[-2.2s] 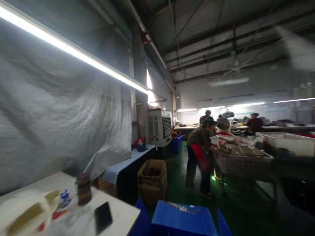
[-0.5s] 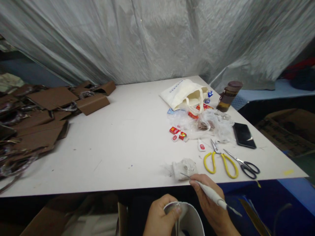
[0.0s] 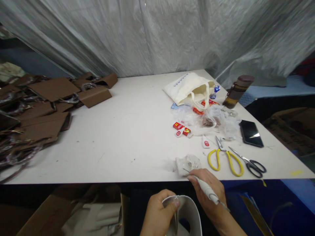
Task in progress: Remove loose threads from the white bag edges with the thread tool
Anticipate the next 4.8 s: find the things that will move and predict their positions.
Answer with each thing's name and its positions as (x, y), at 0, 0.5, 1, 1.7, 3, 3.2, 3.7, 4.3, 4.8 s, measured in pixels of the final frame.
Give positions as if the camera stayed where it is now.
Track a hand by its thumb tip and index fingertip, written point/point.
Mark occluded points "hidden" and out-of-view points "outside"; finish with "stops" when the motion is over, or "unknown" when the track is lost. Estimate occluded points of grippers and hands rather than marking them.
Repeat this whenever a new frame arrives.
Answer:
white leather bag: (184, 216) (188, 230) outside outside (185, 232) (186, 233) outside outside outside
white-handled thread tool: (207, 189) (225, 188) (224, 187) (229, 196) (198, 190) (226, 201) (222, 193) (226, 218) outside
left hand: (180, 201)/(178, 205) (186, 208)/(185, 210) (197, 216)/(197, 218) (197, 219)/(199, 223) (182, 202)/(178, 202) (183, 202)/(178, 202) (187, 205)/(181, 203) (186, 204)/(180, 204) (191, 212)/(185, 213)
right hand: (190, 177)/(189, 179) (202, 184)/(198, 190) (208, 188)/(207, 204) (210, 195)/(211, 214) (187, 178)/(187, 177) (200, 185)/(197, 186) (203, 190)/(199, 203) (198, 211)/(197, 216) (219, 212)/(208, 204)

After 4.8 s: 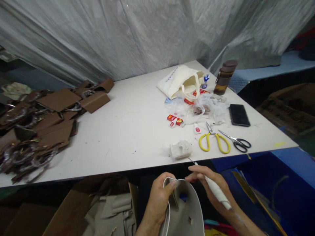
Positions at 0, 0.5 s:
white leather bag: (183, 209) (198, 234)
white-handled thread tool: (216, 190) (201, 211)
left hand: (178, 181)/(175, 184) (189, 199)/(188, 199)
right hand: (197, 176)/(190, 173) (184, 211)/(189, 203)

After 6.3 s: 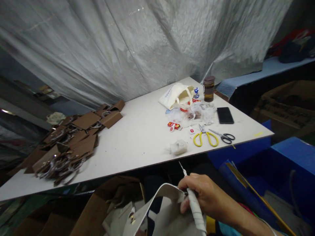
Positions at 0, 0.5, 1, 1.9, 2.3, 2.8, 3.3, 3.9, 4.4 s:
white leather bag: (162, 214) (157, 220) (157, 225) (171, 202) (174, 189) (173, 179) (176, 178) (173, 183) (176, 186)
white-handled thread tool: (195, 206) (189, 211) (191, 211) (184, 182) (193, 173) (194, 152) (186, 150) (182, 153) (191, 152)
right hand: (178, 210)/(181, 197) (177, 211)/(175, 201) (171, 209)/(170, 207) (176, 179)/(173, 169) (183, 166)/(179, 159) (182, 149)/(182, 149) (176, 148)/(177, 149) (174, 150)/(174, 150) (181, 154)/(182, 163)

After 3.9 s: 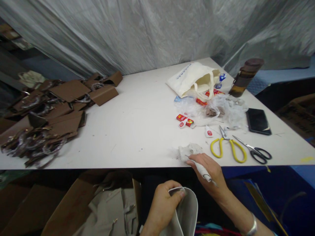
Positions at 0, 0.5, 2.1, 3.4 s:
white leather bag: (183, 212) (188, 219) (176, 194) (170, 220)
white-handled thread tool: (202, 171) (219, 175) (220, 169) (200, 172)
left hand: (183, 193)/(184, 194) (188, 197)/(190, 197) (174, 186)/(172, 190) (171, 191)/(169, 191)
right hand: (190, 163)/(188, 162) (202, 175)/(200, 186) (202, 160)/(198, 161) (185, 174)/(185, 187)

